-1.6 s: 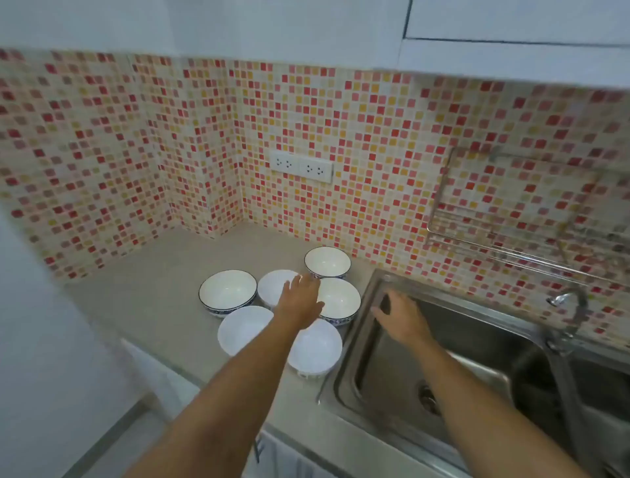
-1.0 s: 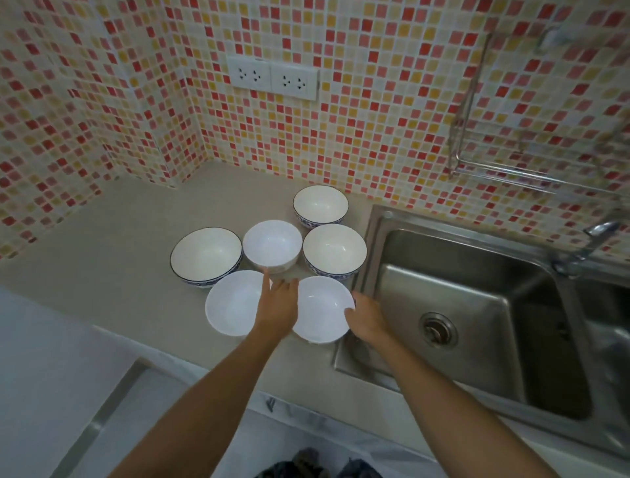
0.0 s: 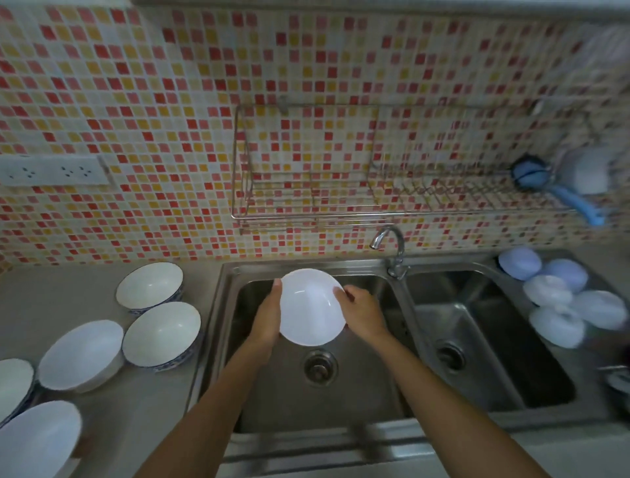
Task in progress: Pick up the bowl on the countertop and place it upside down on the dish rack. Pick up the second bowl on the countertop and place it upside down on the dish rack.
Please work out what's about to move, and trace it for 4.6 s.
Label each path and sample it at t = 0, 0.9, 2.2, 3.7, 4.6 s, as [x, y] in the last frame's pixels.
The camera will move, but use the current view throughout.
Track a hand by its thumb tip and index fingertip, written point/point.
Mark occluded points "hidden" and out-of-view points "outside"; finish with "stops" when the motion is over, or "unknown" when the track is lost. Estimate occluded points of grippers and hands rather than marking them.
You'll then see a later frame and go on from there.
white bowl with cartoon print: [310, 306] [329, 169] [337, 191] [349, 186] [349, 186]
left hand: [283, 279]/[297, 291] [307, 137]/[297, 138] [348, 201]/[351, 183] [338, 217]/[323, 193] [27, 453]/[5, 448]
right hand: [335, 289]/[333, 297] [370, 215]/[378, 198] [372, 218]/[379, 198] [365, 230]/[377, 203] [127, 406]/[132, 384]

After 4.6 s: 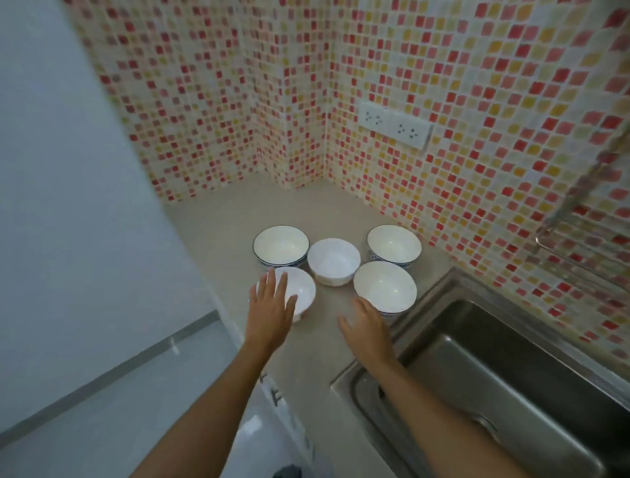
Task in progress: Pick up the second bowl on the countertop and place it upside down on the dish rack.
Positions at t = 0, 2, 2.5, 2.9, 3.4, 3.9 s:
white bowl with cartoon print: [293, 292] [535, 292] outside outside [602, 246] [598, 251]
left hand: [293, 295]/[283, 281] [514, 236]/[510, 253] outside outside outside outside
right hand: [342, 317]/[350, 305] outside outside outside outside outside

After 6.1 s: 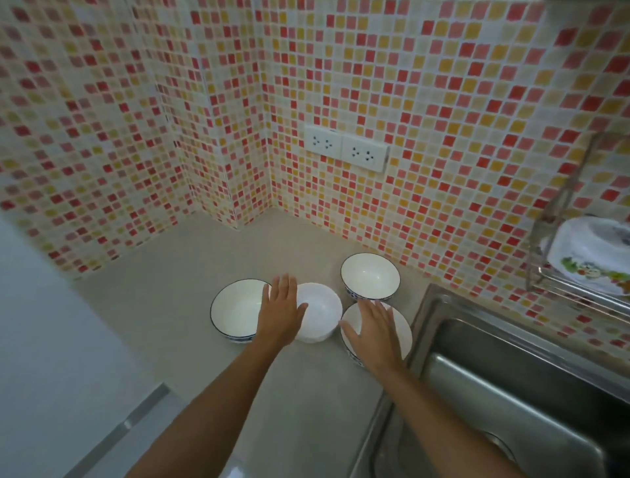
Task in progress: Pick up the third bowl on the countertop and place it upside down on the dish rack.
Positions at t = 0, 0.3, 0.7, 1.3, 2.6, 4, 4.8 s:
white bowl with cartoon print: [317, 311] [317, 311] [315, 299] [388, 305] outside outside outside
left hand: [304, 300]/[291, 276] [291, 294]/[289, 278] [293, 274]/[297, 274] [373, 264]/[379, 276] outside outside outside
right hand: [341, 318]/[360, 297] [327, 303]/[340, 293] [344, 292]/[343, 295] [421, 311]/[417, 305] outside outside outside

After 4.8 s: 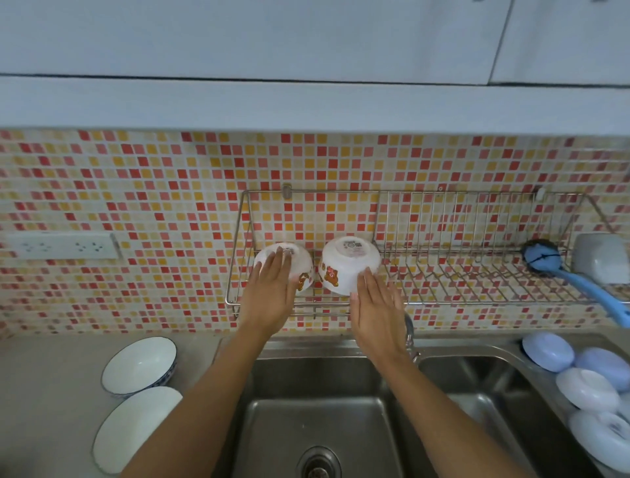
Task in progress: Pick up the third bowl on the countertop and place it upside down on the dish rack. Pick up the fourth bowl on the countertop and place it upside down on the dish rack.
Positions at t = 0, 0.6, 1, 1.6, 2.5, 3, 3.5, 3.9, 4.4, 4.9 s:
blue-patterned bowl: [132, 427] [132, 427] [132, 427] [149, 431] [233, 362] [263, 307] [285, 239] [301, 218] [292, 245] [289, 264]
left hand: [296, 276]/[289, 253] [241, 358]/[232, 324] [103, 428]/[88, 412] [108, 447]/[106, 431] [185, 333]/[207, 332] [207, 283]/[231, 281] [259, 211]/[251, 206] [315, 226]/[289, 199] [313, 265]/[312, 238] [304, 288]/[307, 258]
right hand: [355, 292]/[362, 279] [300, 357]/[313, 322] [177, 417]/[202, 383] [177, 442]/[187, 437] [290, 352]/[289, 356] [348, 313]/[359, 295] [357, 305]/[359, 303] [355, 313]/[359, 299] stops

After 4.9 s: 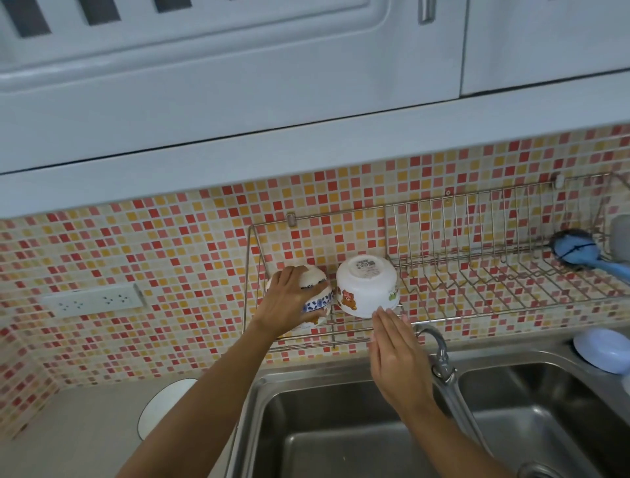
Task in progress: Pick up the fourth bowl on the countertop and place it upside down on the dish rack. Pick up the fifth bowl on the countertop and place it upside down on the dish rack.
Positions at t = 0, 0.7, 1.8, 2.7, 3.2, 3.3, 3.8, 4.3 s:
large blue-patterned bowl: outside outside outside outside outside [131, 453] [254, 351] [327, 268]
left hand: [321, 315]/[319, 284] [315, 295]/[303, 270] [235, 386]/[225, 353] outside [53, 472]/[69, 475] [79, 442]/[113, 437] [203, 336]/[222, 323] [286, 243]/[290, 237]
right hand: [375, 338]/[377, 319] [371, 330]/[371, 326] [269, 386]/[273, 348] outside outside/[140, 477] [168, 473]/[169, 453] [337, 332]/[336, 330] [378, 328]/[385, 317]

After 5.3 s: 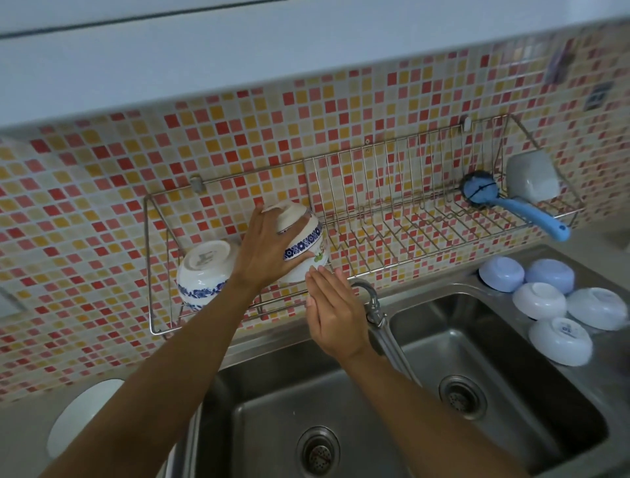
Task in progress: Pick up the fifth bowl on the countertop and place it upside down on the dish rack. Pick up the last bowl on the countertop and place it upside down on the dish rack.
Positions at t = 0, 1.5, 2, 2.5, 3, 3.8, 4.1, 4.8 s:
large blue-patterned bowl: [293, 235] [290, 247] stops
blue-patterned bowl: [82, 416] [82, 416] [82, 416] [82, 416] [86, 422] [94, 440] [105, 423] [141, 363]
left hand: [310, 250]/[300, 217] [275, 252]/[262, 219] [216, 285]/[201, 259] [132, 418]/[119, 383] [40, 451]/[24, 450] [49, 452]/[55, 444] [32, 435]/[60, 417] [37, 380]/[81, 353]
right hand: [312, 293]/[311, 273] [313, 293]/[312, 274] [298, 301]/[310, 273] [172, 451]/[185, 397] [95, 430]/[136, 396] [116, 461]/[122, 440] [119, 447]/[133, 428] [236, 306]/[243, 288]

